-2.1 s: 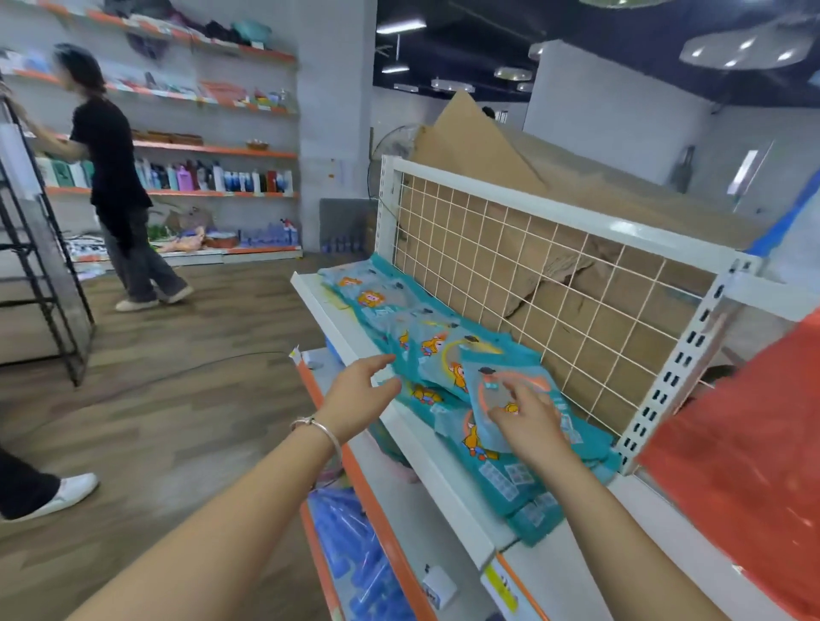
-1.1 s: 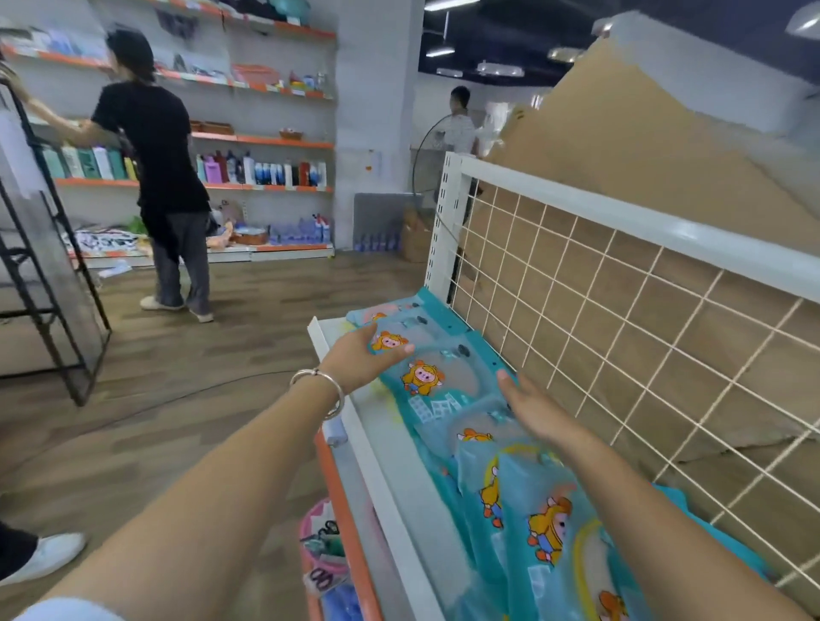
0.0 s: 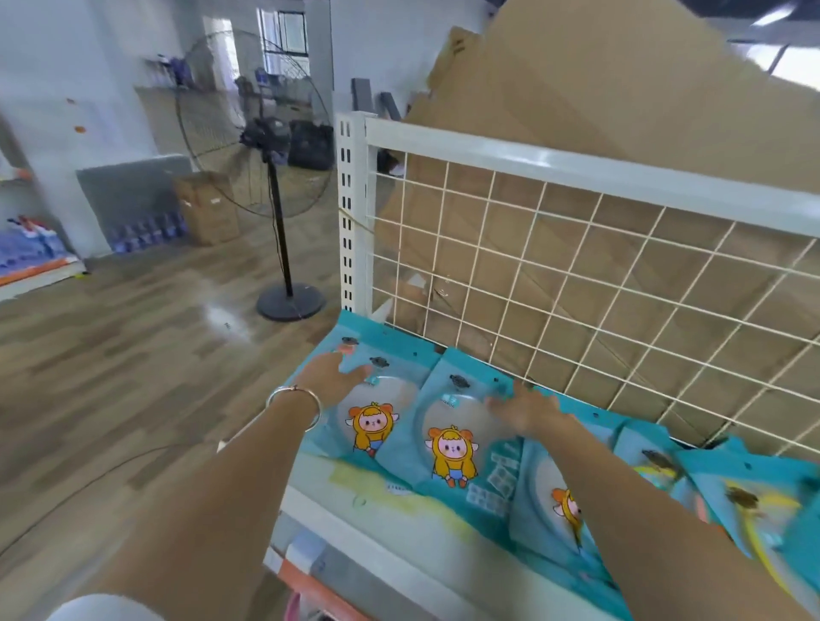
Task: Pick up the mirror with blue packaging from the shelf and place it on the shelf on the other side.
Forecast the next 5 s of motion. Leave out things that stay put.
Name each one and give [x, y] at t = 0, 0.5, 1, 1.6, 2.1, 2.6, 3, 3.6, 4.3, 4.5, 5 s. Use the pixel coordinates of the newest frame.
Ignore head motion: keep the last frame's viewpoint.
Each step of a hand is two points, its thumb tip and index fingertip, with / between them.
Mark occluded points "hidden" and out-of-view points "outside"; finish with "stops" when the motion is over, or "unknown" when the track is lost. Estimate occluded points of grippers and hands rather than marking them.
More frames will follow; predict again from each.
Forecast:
gray-rimmed mirror in blue pouch: [375, 406] [375, 400] [360, 405] [355, 413] [387, 343] [776, 372] outside hidden hidden hidden hidden
gray-rimmed mirror in blue pouch: [457, 435] [462, 433] [437, 444] [439, 443] [459, 398] outside hidden hidden hidden hidden hidden
left hand: [371, 368]/[359, 364] [355, 381]/[341, 377] [360, 392]/[344, 385] [363, 406]/[363, 400] [387, 353]/[396, 348] [683, 361]/[703, 354] outside unknown
right hand: [488, 392]/[508, 394] [505, 434]/[522, 430] [486, 430]/[503, 434] [479, 428]/[493, 438] [523, 385]/[521, 393] outside unknown

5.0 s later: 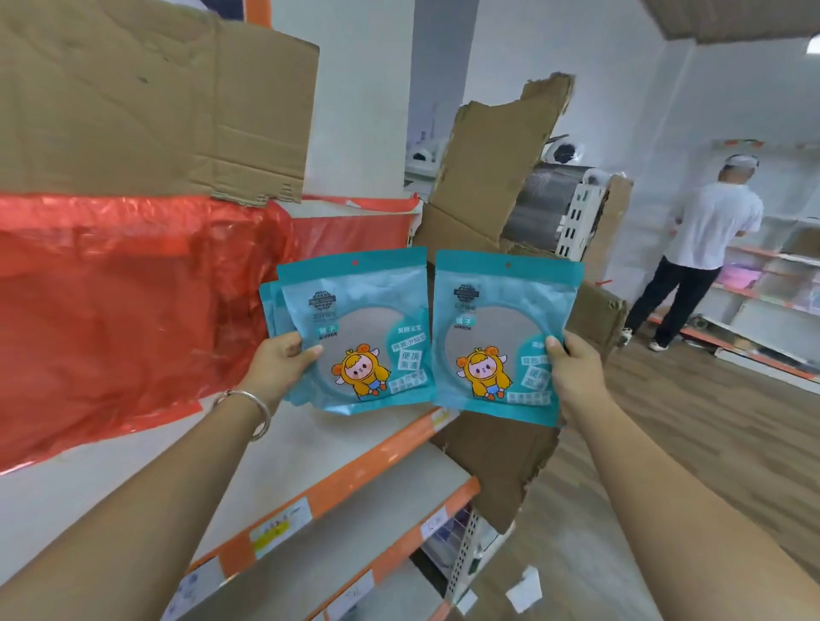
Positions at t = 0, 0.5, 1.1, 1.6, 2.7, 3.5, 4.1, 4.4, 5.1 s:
gray-rimmed mirror in blue pouch: [357, 332] [350, 310] [343, 326] [335, 334] [329, 340] stops
gray-rimmed mirror in blue pouch: [501, 337] [447, 304] [418, 303] [402, 317] [402, 318] [429, 302] hidden hidden hidden
left hand: [320, 347]/[324, 348] [317, 321]/[316, 330] [312, 335]/[312, 340] [303, 352]/[307, 351] [300, 355]/[286, 357] [295, 369]/[221, 372] unknown
right hand: [548, 336]/[536, 340] [475, 300]/[466, 300] [435, 296]/[430, 298] [420, 308]/[418, 313] [414, 315]/[417, 317] [392, 284]/[386, 273] outside outside unknown

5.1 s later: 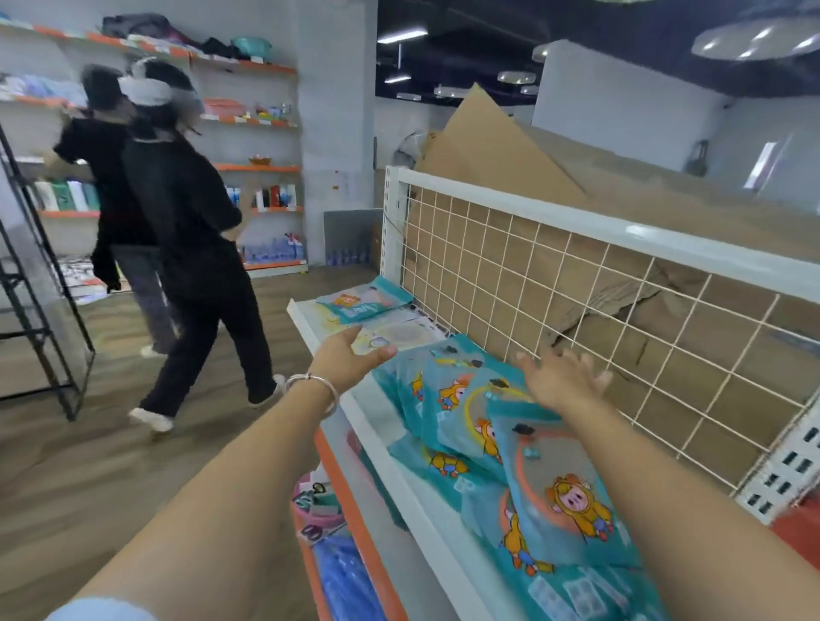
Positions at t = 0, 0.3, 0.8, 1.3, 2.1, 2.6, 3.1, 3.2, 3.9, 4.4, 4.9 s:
yellow-rimmed mirror in blue pouch: [493, 416] [493, 416] [497, 423] [491, 417] [565, 364] outside hidden hidden hidden hidden hidden
orange-rimmed mirror in blue pouch: [560, 484] [560, 484] [563, 483] [553, 479] [674, 451] outside hidden hidden hidden hidden hidden
left hand: [399, 345]/[359, 325] [448, 344]/[428, 341] [482, 393]/[468, 387] [489, 391]/[466, 391] [516, 341]/[522, 348] [766, 494]/[783, 503] unknown
right hand: [523, 350]/[540, 348] [545, 390]/[566, 403] [593, 487]/[634, 498] [609, 473]/[624, 490] [776, 499]/[751, 496] unknown

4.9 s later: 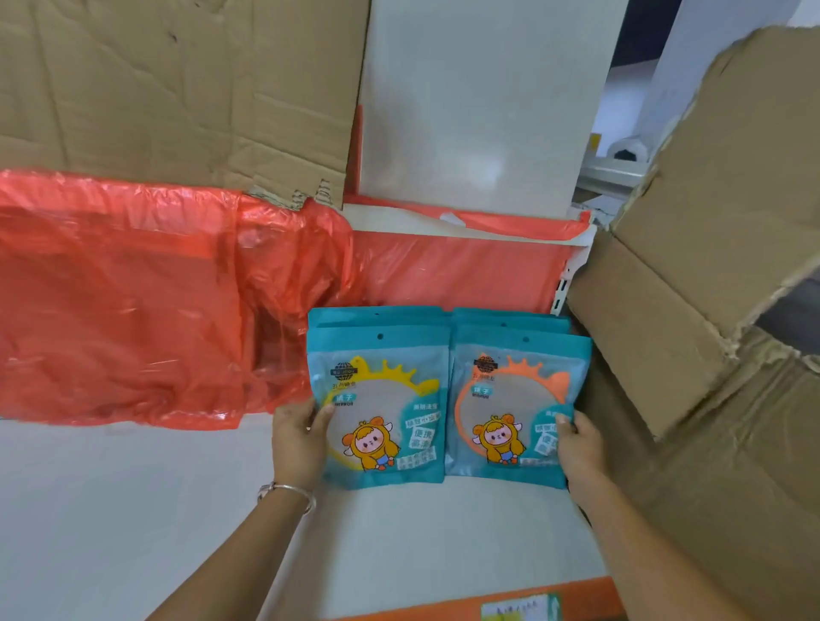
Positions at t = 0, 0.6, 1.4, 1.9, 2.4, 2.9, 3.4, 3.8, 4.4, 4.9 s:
left hand: [335, 403]/[338, 413] [340, 404]/[330, 403] [325, 406]/[314, 379] [332, 417]/[318, 393] [303, 430]/[257, 409] outside unknown
right hand: [560, 415]/[551, 412] [545, 405]/[552, 404] [540, 415]/[569, 398] [526, 422]/[551, 403] [507, 381]/[522, 356] [24, 422]/[71, 383] outside outside outside outside

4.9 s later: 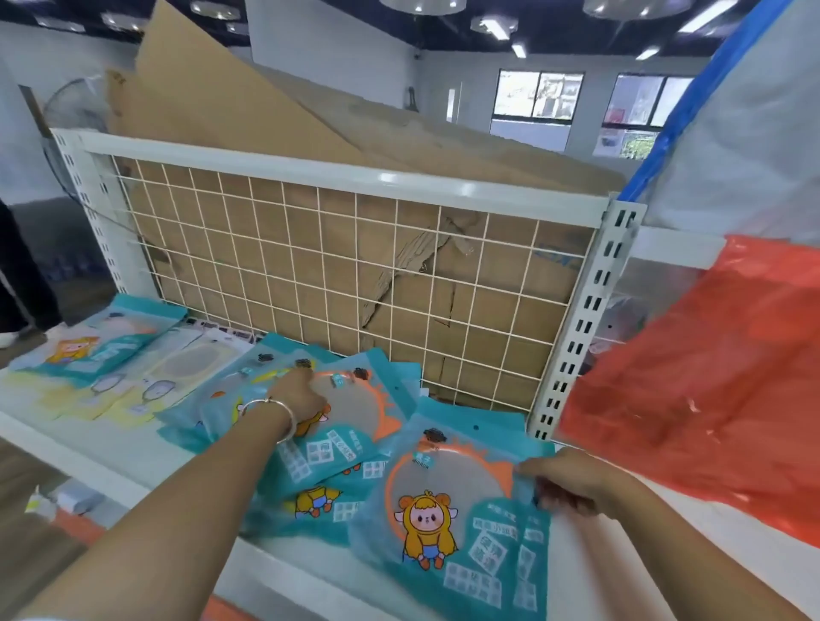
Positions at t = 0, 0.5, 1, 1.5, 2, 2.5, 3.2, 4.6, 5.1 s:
orange-rimmed mirror in blue pouch: [338, 423] [331, 433] [328, 438] [408, 385] [733, 446] outside outside outside outside
orange-rimmed mirror in blue pouch: [448, 502] [452, 484] [456, 488] [550, 453] outside hidden hidden outside outside
left hand: [320, 398]/[313, 380] [321, 405]/[294, 394] [316, 408]/[305, 417] [381, 368]/[383, 376] [661, 428]/[669, 431] outside outside outside outside
right hand: [517, 472]/[535, 496] [508, 451]/[525, 459] [496, 483]/[526, 496] [619, 468]/[602, 475] outside unknown

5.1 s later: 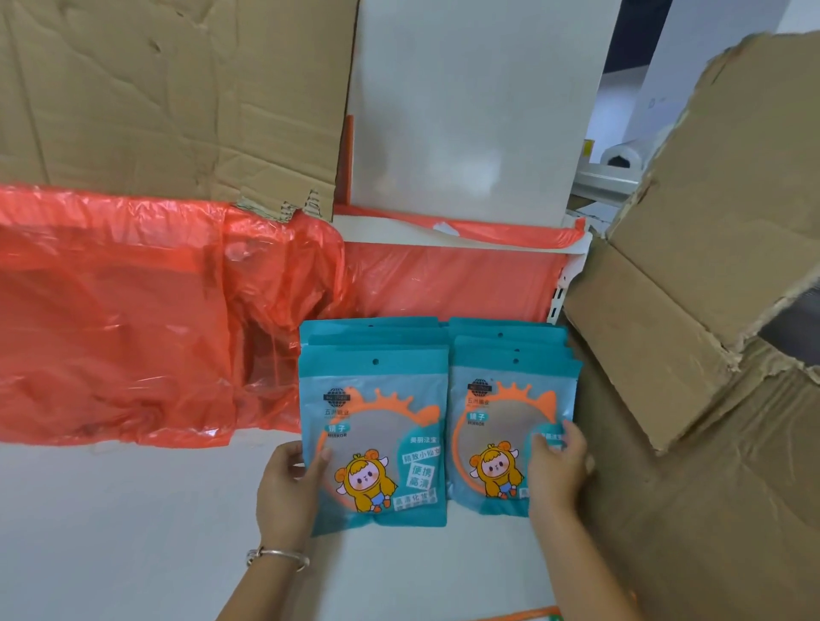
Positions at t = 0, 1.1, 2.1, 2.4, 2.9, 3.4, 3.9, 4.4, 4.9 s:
orange-rimmed mirror in blue pouch: [375, 437] [372, 419] [370, 420] [372, 421] [374, 421] [376, 425] [385, 428] hidden hidden
left hand: [327, 445]/[314, 447] [318, 438]/[315, 435] [332, 468]/[295, 454] [338, 472]/[293, 456] [346, 474]/[305, 455] [329, 482]/[290, 458] [163, 478]/[130, 455] outside outside
right hand: [538, 433]/[559, 420] [421, 458]/[434, 424] [472, 494]/[543, 444] [468, 478]/[536, 433] [478, 487]/[535, 437] [494, 489]/[513, 451] [290, 479]/[285, 449] outside outside

